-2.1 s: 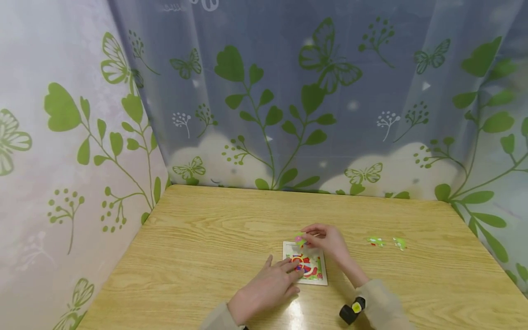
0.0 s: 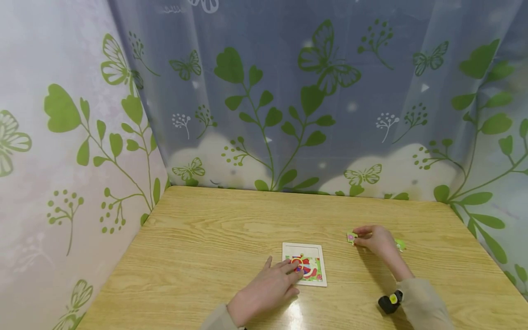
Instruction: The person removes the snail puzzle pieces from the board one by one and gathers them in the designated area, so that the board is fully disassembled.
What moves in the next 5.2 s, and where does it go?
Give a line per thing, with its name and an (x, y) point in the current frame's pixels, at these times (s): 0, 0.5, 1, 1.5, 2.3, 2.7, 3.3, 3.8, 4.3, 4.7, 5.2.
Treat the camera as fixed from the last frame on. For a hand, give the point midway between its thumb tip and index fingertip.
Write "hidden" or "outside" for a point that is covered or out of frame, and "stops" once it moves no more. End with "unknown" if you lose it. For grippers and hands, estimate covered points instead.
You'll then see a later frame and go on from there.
pale green puzzle piece with red tab: (314, 263) (314, 263) (314, 263) (314, 263) (314, 262) (314, 261) (315, 261) (313, 260) (319, 245) (330, 236) (352, 236)
right hand: (350, 232) (349, 221) (330, 227) (314, 246) (312, 252) (311, 252) (312, 254) (311, 252) (321, 237) (333, 228) (354, 226)

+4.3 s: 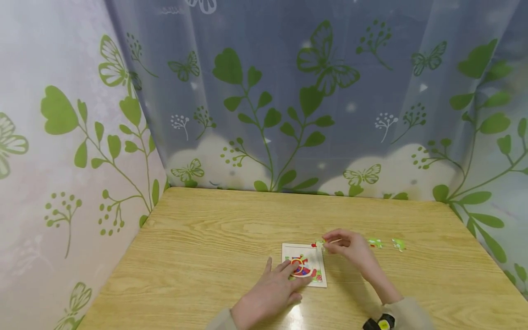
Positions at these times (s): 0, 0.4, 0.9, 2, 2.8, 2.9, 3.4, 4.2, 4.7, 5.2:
pale green puzzle piece with red tab: (318, 246) (330, 236) (352, 236) (404, 258) (404, 263) stops
right hand: (321, 237) (332, 228) (353, 226) (402, 251) (400, 244) (399, 240) (381, 230) (337, 229) (315, 237) (303, 243)

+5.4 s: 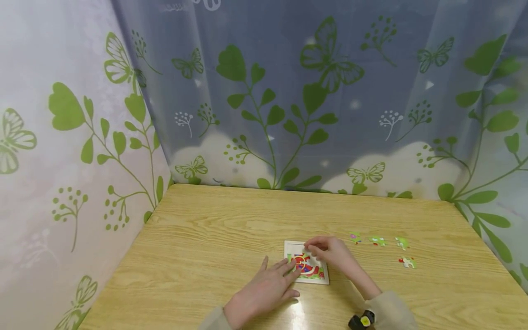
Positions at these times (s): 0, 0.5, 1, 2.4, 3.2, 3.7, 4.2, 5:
red and yellow striped puzzle piece: (304, 259) (304, 259) (305, 258) (308, 252) (331, 248) (354, 246) (380, 249) (383, 257)
right hand: (305, 242) (304, 244) (303, 243) (306, 240) (328, 235) (349, 235) (373, 236) (375, 246)

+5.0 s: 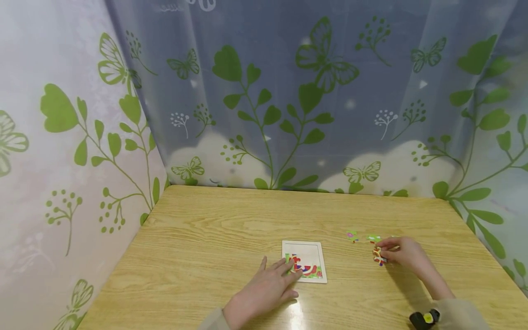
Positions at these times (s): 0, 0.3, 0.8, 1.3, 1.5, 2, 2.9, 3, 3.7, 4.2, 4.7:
green-edged puzzle piece with red patch: (293, 258) (293, 258) (293, 258) (293, 258) (293, 258) (293, 258) (293, 259) (293, 259) (293, 260) (299, 248) (310, 245)
right hand: (372, 245) (372, 242) (360, 230) (340, 226) (329, 228) (305, 237) (293, 246) (292, 246) (291, 252) (295, 241) (307, 238)

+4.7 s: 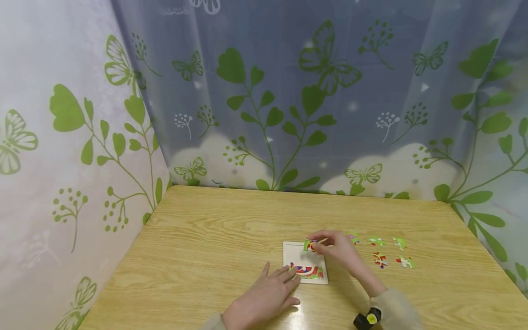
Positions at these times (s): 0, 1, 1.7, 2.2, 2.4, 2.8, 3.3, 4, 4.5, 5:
green-edged puzzle piece with red patch: (311, 246) (344, 242) (356, 250) stops
right hand: (308, 238) (338, 236) (352, 242) (352, 246) (352, 245) (350, 238) (331, 239) (313, 254) (313, 255) (314, 261)

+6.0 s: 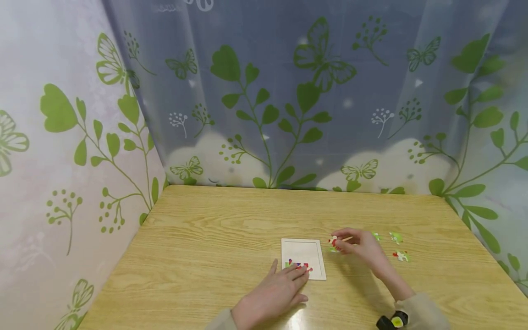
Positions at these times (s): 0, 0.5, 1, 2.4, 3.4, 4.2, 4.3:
red and green corner puzzle piece: (334, 244) (349, 249) (374, 259) (409, 274) hidden (409, 274) (409, 274)
left hand: (306, 279) (306, 280) (306, 280) (307, 280) (306, 278) (293, 278) (293, 277)
right hand: (330, 234) (345, 239) (370, 247) (400, 261) (366, 238) (316, 244) (312, 246)

